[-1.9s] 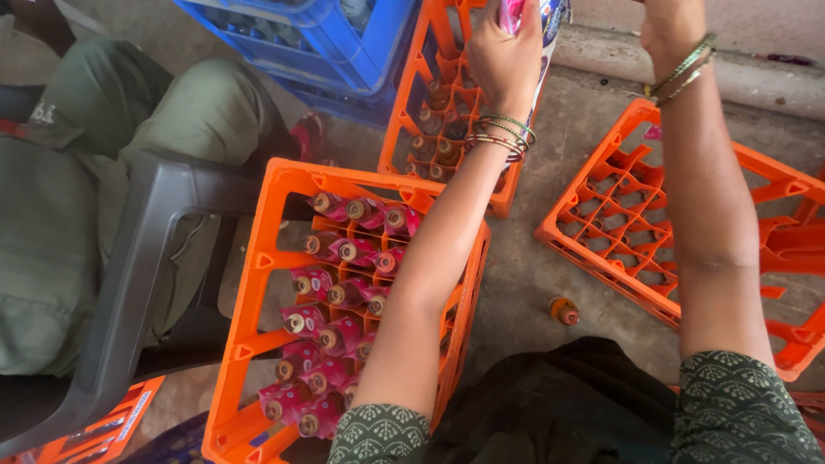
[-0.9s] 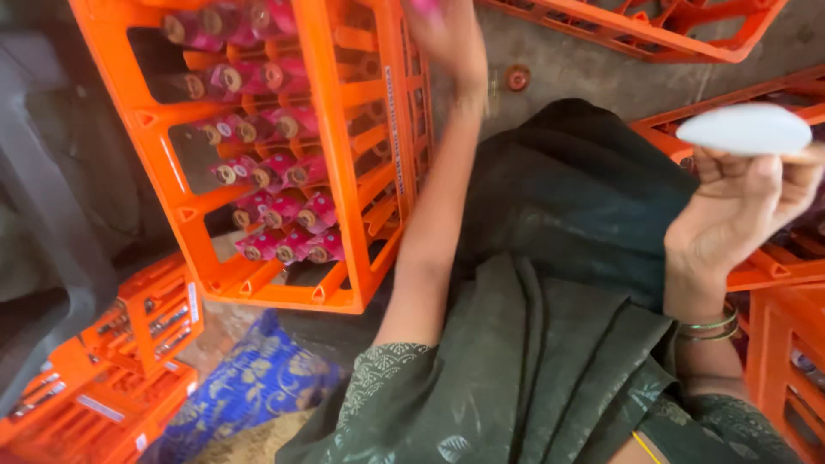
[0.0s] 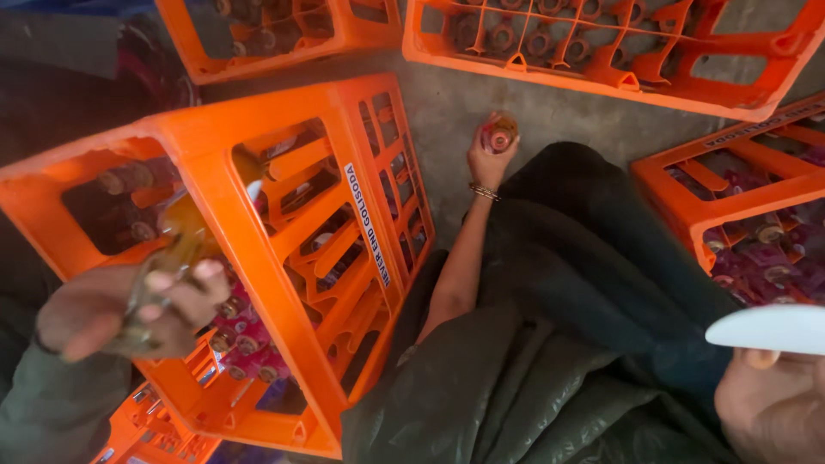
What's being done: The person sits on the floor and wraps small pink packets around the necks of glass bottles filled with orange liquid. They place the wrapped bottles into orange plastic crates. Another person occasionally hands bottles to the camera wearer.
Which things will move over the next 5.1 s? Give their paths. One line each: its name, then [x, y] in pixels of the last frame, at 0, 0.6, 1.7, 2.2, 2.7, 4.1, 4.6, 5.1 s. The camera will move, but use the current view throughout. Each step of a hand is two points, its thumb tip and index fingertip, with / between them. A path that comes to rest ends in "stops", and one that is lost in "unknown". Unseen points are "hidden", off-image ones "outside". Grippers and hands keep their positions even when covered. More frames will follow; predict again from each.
glass bottle of orange soda: [500, 133] [519, 217] outside hidden outside outside outside outside
oval blue label sticker: [771, 330] [788, 285] outside outside outside outside outside outside
bunch of pink packets: [487, 131] hidden outside hidden hidden hidden hidden outside
left hand: [522, 128]/[498, 106] [520, 214]/[488, 172] outside unknown
right hand: [791, 343]/[774, 335] outside/[804, 335] outside outside outside outside outside outside

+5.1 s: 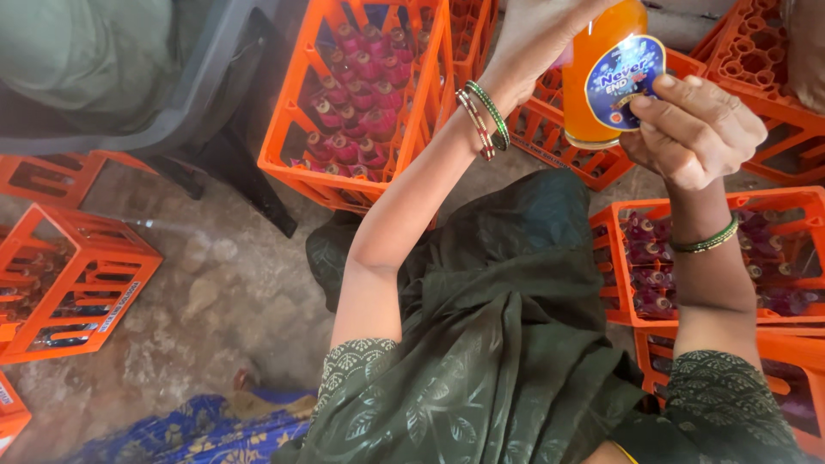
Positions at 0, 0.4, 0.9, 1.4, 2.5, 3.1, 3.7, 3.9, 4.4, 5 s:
glass bottle of orange soda: [603, 62] [601, 69] [600, 66] [596, 68] [591, 82] [599, 86] [565, 80] [560, 89] outside outside
oval blue label sticker: [625, 82] [616, 86] [609, 85] [604, 93] [598, 114] [605, 125] [567, 138] [545, 153] [441, 55] hidden
bunch of pink packets: [562, 57] [561, 62] [556, 62] [557, 64] [552, 27] [562, 32] [531, 30] [468, 37] [339, 51] outside
left hand: outside/[578, 27] [595, 9]/[574, 30] [600, 6]/[584, 30] [615, 7]/[618, 3] [613, 38]/[622, 8] [631, 53]/[617, 41] [590, 72]/[601, 25] [565, 111]/[592, 56] [383, 59]/[345, 21] outside
right hand: [628, 114]/[651, 131] [620, 111]/[628, 117] [644, 168]/[645, 121] [583, 166]/[653, 74] [627, 198]/[636, 137] [626, 205]/[622, 143] [683, 172]/[654, 133] [564, 188]/[526, 119] [426, 74]/[485, 2] [383, 94]/outside

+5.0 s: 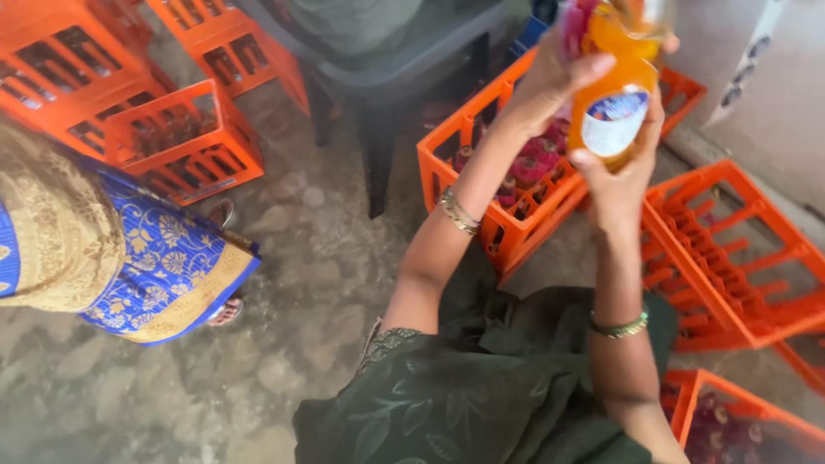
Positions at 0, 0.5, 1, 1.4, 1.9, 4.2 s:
glass bottle of orange soda: [619, 75] [680, 30] [639, 49] [598, 85] [593, 93] [569, 175]
bunch of pink packets: [579, 26] [513, 19] [578, 44] [544, 88] [536, 97] [528, 179]
left hand: [606, 66]/[630, 16] [530, 49]/[536, 53] [611, 108]/[598, 37] [573, 143]/[563, 53] [558, 149]/[551, 61] [539, 208]/[538, 166]
right hand: [574, 150]/[642, 92] [606, 79]/[676, 45] [577, 111]/[625, 74] [547, 133]/[602, 85] [534, 132]/[595, 86] [547, 223]/[589, 205]

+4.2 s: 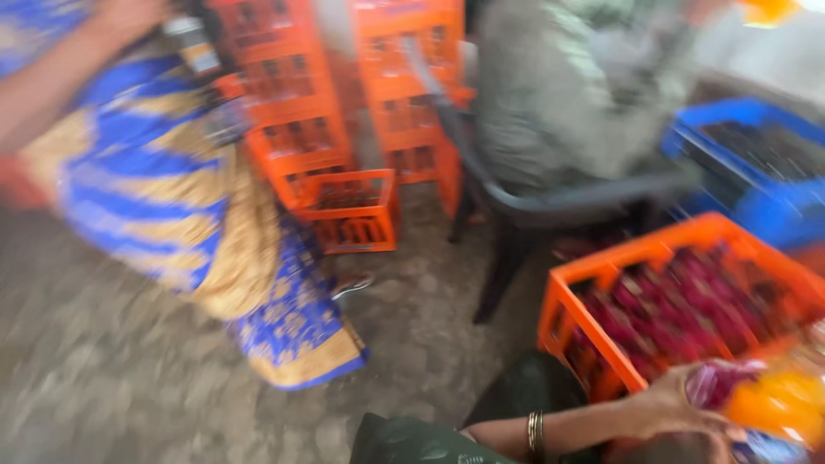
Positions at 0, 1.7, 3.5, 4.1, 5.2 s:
glass bottle of orange soda: [780, 400] outside [731, 369] stops
bunch of pink packets: [719, 383] [543, 389] [607, 392] [652, 443] [653, 444]
left hand: [734, 427]/[736, 372] [543, 392]/[556, 408] [620, 416]/[614, 396] outside/[660, 448] outside/[664, 451]
right hand: [726, 444]/[803, 451] outside [780, 362]/[784, 366] outside outside

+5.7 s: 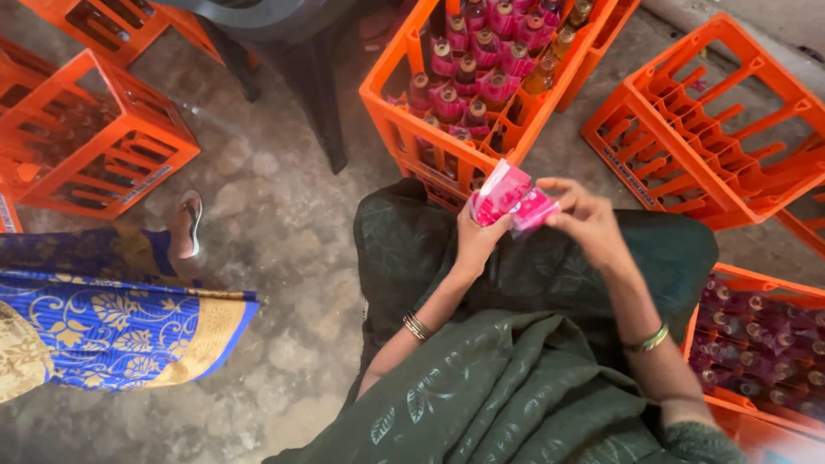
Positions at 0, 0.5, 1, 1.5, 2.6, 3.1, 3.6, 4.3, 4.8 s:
bunch of pink packets: [499, 193] [432, 143] [369, 207] [382, 207] [396, 203] [397, 202] [478, 173] [506, 298] [514, 289]
single pink packet: [534, 210] [513, 62] [553, 56] [559, 48] hidden [545, 81] [545, 72] stops
left hand: [511, 212]/[500, 195] [450, 160]/[436, 149] [382, 211]/[372, 207] [389, 207]/[378, 207] [400, 203]/[388, 203] [400, 203]/[390, 203] [484, 186]/[468, 174] [480, 274]/[498, 282] [498, 279]/[502, 273]
right hand: [548, 221]/[552, 218] [528, 54]/[526, 53] [551, 36]/[554, 32] [543, 46]/[546, 29] unknown

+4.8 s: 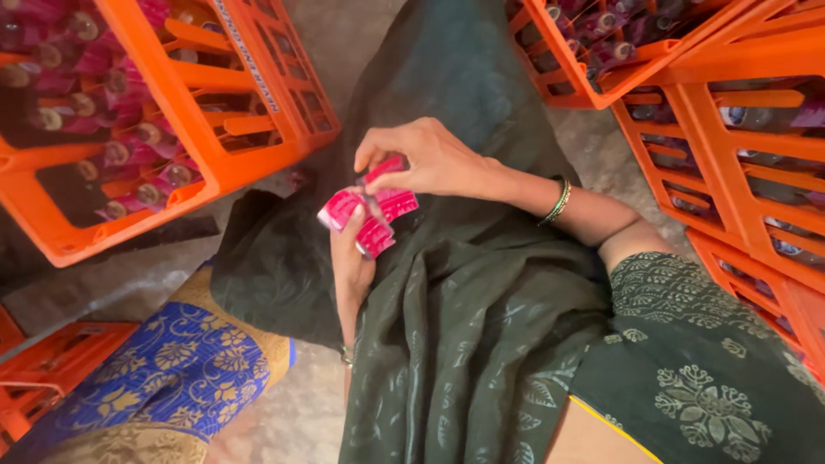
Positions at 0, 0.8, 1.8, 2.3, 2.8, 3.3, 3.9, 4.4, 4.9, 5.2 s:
bunch of pink packets: [367, 215] [346, 210] [298, 209] [246, 217] [245, 260] [250, 257] [246, 257] [246, 260] [247, 264] [249, 267]
single pink packet: hidden [412, 198] [339, 173] outside outside outside hidden hidden outside outside
left hand: [358, 208]/[359, 194] [359, 206]/[338, 189] [297, 202]/[283, 164] [235, 214]/[220, 203] [238, 255]/[223, 249] [242, 256]/[227, 248] [239, 254]/[224, 246] [241, 258]/[226, 252] [245, 260]/[230, 254] [247, 263]/[233, 258]
right hand: [376, 187]/[366, 164] [369, 205]/[359, 173] [300, 173]/[284, 152] outside outside outside outside outside outside [212, 3]/outside

